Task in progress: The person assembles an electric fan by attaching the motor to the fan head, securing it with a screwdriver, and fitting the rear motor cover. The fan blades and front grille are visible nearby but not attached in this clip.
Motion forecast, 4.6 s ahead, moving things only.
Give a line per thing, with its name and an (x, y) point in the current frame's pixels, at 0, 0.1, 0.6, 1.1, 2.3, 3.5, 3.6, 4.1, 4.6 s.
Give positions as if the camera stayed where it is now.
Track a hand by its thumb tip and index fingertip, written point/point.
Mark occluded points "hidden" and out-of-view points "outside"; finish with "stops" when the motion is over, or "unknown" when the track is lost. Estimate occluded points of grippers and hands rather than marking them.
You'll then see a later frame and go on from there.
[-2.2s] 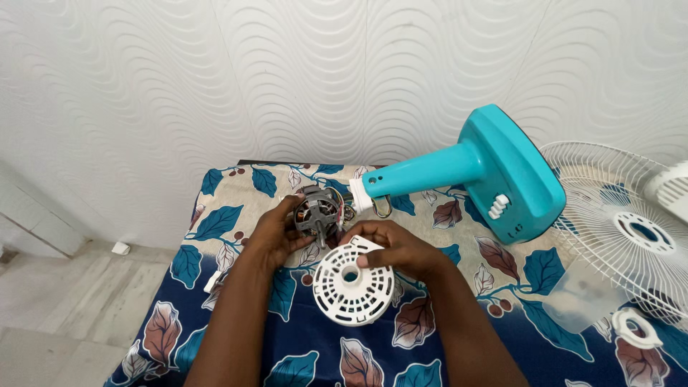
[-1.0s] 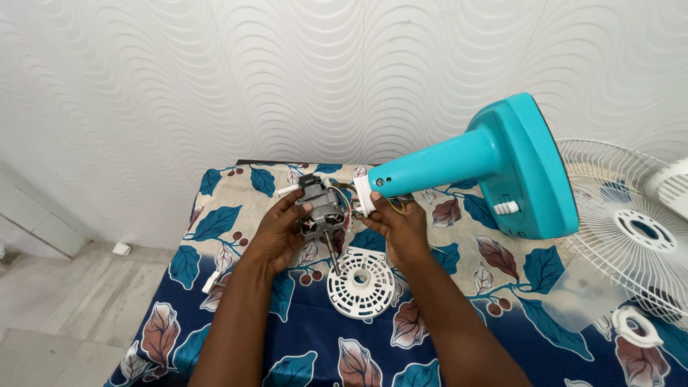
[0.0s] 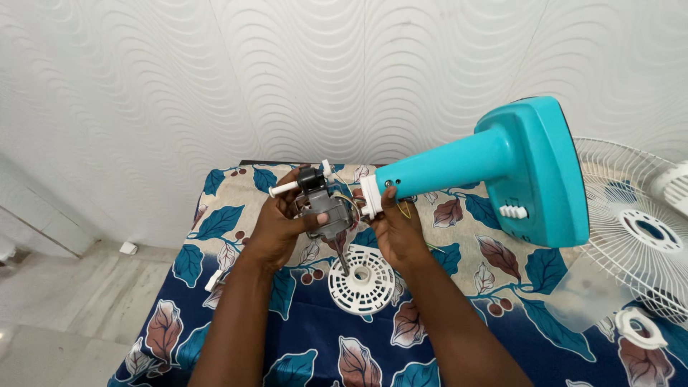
grey metal fan motor: (325, 206) (325, 202) (329, 192) (328, 213) (337, 226) (338, 226) (337, 226) (334, 219) (334, 219)
teal fan stand with base: (505, 164) (508, 161) (494, 148) (473, 154) (479, 153) (480, 154) (480, 153) (478, 154) (484, 157)
left hand: (327, 223)/(310, 170) (328, 225)/(306, 163) (340, 226)/(318, 159) (338, 245)/(314, 191) (343, 261)/(326, 215) (338, 263)/(326, 218) (337, 260)/(324, 215) (337, 252)/(319, 204) (317, 254)/(298, 213)
right hand: (392, 188)/(376, 179) (392, 187)/(376, 180) (374, 193)/(368, 181) (358, 213)/(357, 192) (363, 209)/(359, 197) (361, 210)/(358, 196) (362, 210)/(359, 197) (360, 210)/(358, 193) (360, 210)/(363, 191)

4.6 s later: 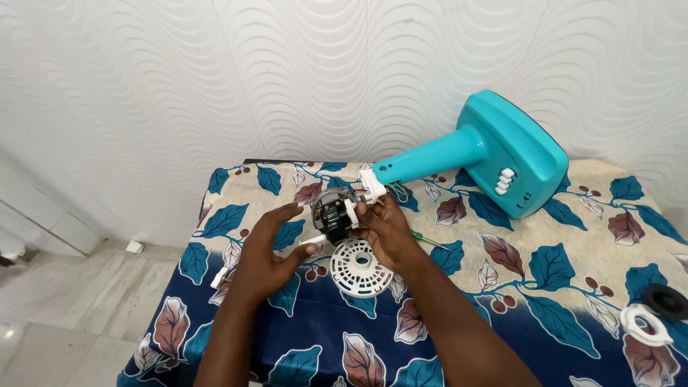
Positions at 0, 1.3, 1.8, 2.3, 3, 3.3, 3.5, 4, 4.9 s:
left hand: (317, 248)/(298, 208) (267, 245)/(262, 243) (323, 231)/(321, 225) (329, 233)/(324, 228) (342, 248)/(320, 224) (353, 247)/(332, 226) (336, 242)/(321, 223) (326, 236)/(321, 227) (325, 246)/(321, 236)

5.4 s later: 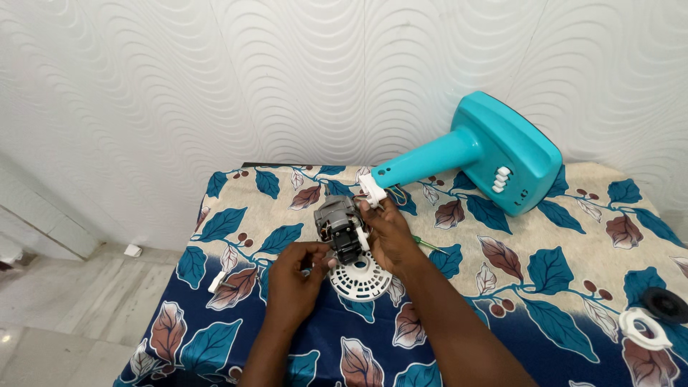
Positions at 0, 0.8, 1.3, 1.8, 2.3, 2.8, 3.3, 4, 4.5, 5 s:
green-handled screwdriver: (426, 243) (412, 235) (403, 230) (343, 229) (305, 250) (299, 260) (296, 257) (305, 259) (311, 255) (313, 254)
left hand: (332, 260)/(323, 247) (327, 261)/(325, 245) (322, 258)/(320, 246) (321, 256)/(310, 235) (295, 257)/(289, 247) (294, 266)/(296, 255) (295, 260)/(293, 253) (302, 261)/(300, 258) stops
right hand: (363, 204)/(363, 193) (380, 200)/(372, 199) (403, 244)/(407, 220) (358, 237)/(369, 225) (362, 207)/(366, 216) (362, 205)/(377, 202) (362, 207)/(373, 208) stops

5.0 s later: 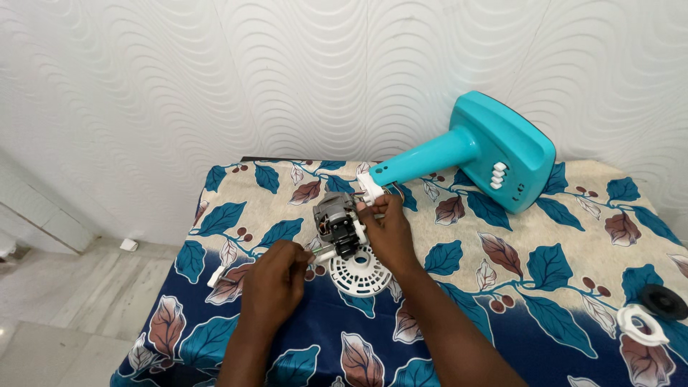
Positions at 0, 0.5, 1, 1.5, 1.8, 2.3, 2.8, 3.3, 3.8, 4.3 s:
grey metal fan motor: (339, 223) (338, 222) (338, 223) (337, 223) (336, 223) (340, 224) (342, 228) (338, 218) (336, 192) (340, 205)
round white slotted motor cover: (360, 266) (360, 266) (360, 266) (360, 266) (360, 266) (360, 266) (358, 274) (394, 254) (416, 195) (416, 177)
green-handled screwdriver: (314, 252) (317, 248) (318, 249) (294, 242) (293, 245) (259, 268) stops
left hand: (306, 259)/(306, 258) (309, 252)/(310, 250) (311, 263)/(311, 247) (287, 243)/(283, 242) (289, 247)/(284, 246) (327, 197)/(308, 221) (346, 202)/(336, 231) (345, 194)/(345, 204) (357, 215)/(314, 161) (345, 227)/(330, 178)
right hand: (358, 206)/(375, 203) (359, 205)/(375, 202) (359, 206)/(375, 203) (363, 207)/(375, 204) (364, 207)/(373, 206) (377, 234)/(380, 228) (370, 261)/(374, 239) (406, 226)/(399, 223) (439, 184)/(419, 172) (446, 174)/(434, 159)

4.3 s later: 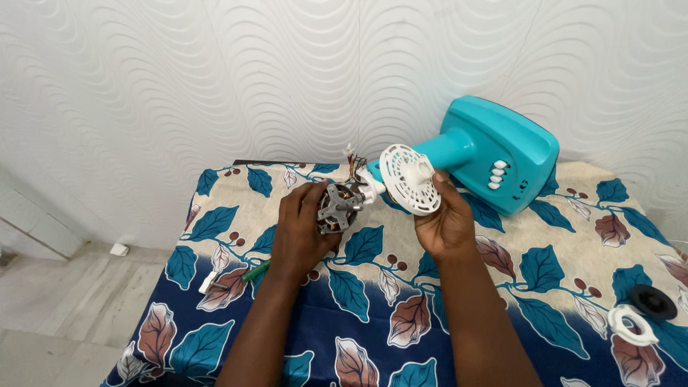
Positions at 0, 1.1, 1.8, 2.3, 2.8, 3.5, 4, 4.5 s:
round white slotted motor cover: (411, 180) (342, 215) stops
left hand: (341, 230)/(325, 182) (348, 231)/(326, 193) (345, 236)/(302, 180) (342, 239)/(319, 191) (341, 237)/(319, 193) (343, 236)/(319, 194) (341, 237)/(317, 192) (333, 244)/(315, 189)
right hand: (440, 177)/(429, 163) (375, 204)/(381, 203) (359, 208)/(369, 212) (358, 208)/(360, 213) (353, 212)/(345, 206) (354, 207)/(346, 204) (351, 208)/(349, 199) (350, 209)/(357, 191)

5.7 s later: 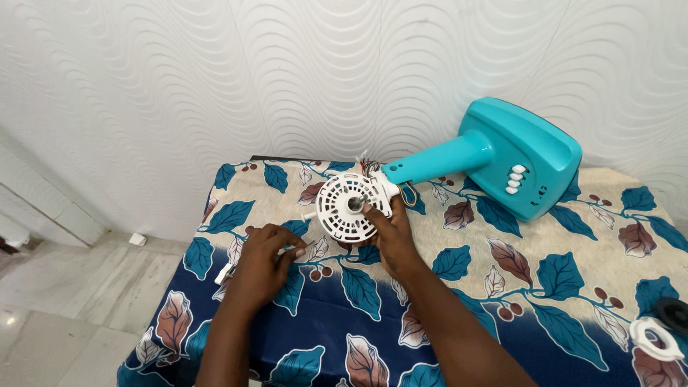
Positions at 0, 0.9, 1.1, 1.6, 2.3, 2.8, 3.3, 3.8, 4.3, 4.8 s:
green-handled screwdriver: (272, 259) (272, 259) (272, 259) (272, 259) (281, 254) (285, 252) (288, 198) (337, 187) (341, 193) (342, 198)
left hand: (300, 251)/(301, 245) (339, 208)/(335, 203) (338, 211)/(334, 205) (330, 204)/(332, 197) (304, 218)/(303, 205) (286, 261)/(278, 253) (296, 205)/(288, 196) (342, 200)/(325, 189) (346, 202)/(329, 195) (347, 203)/(329, 195)

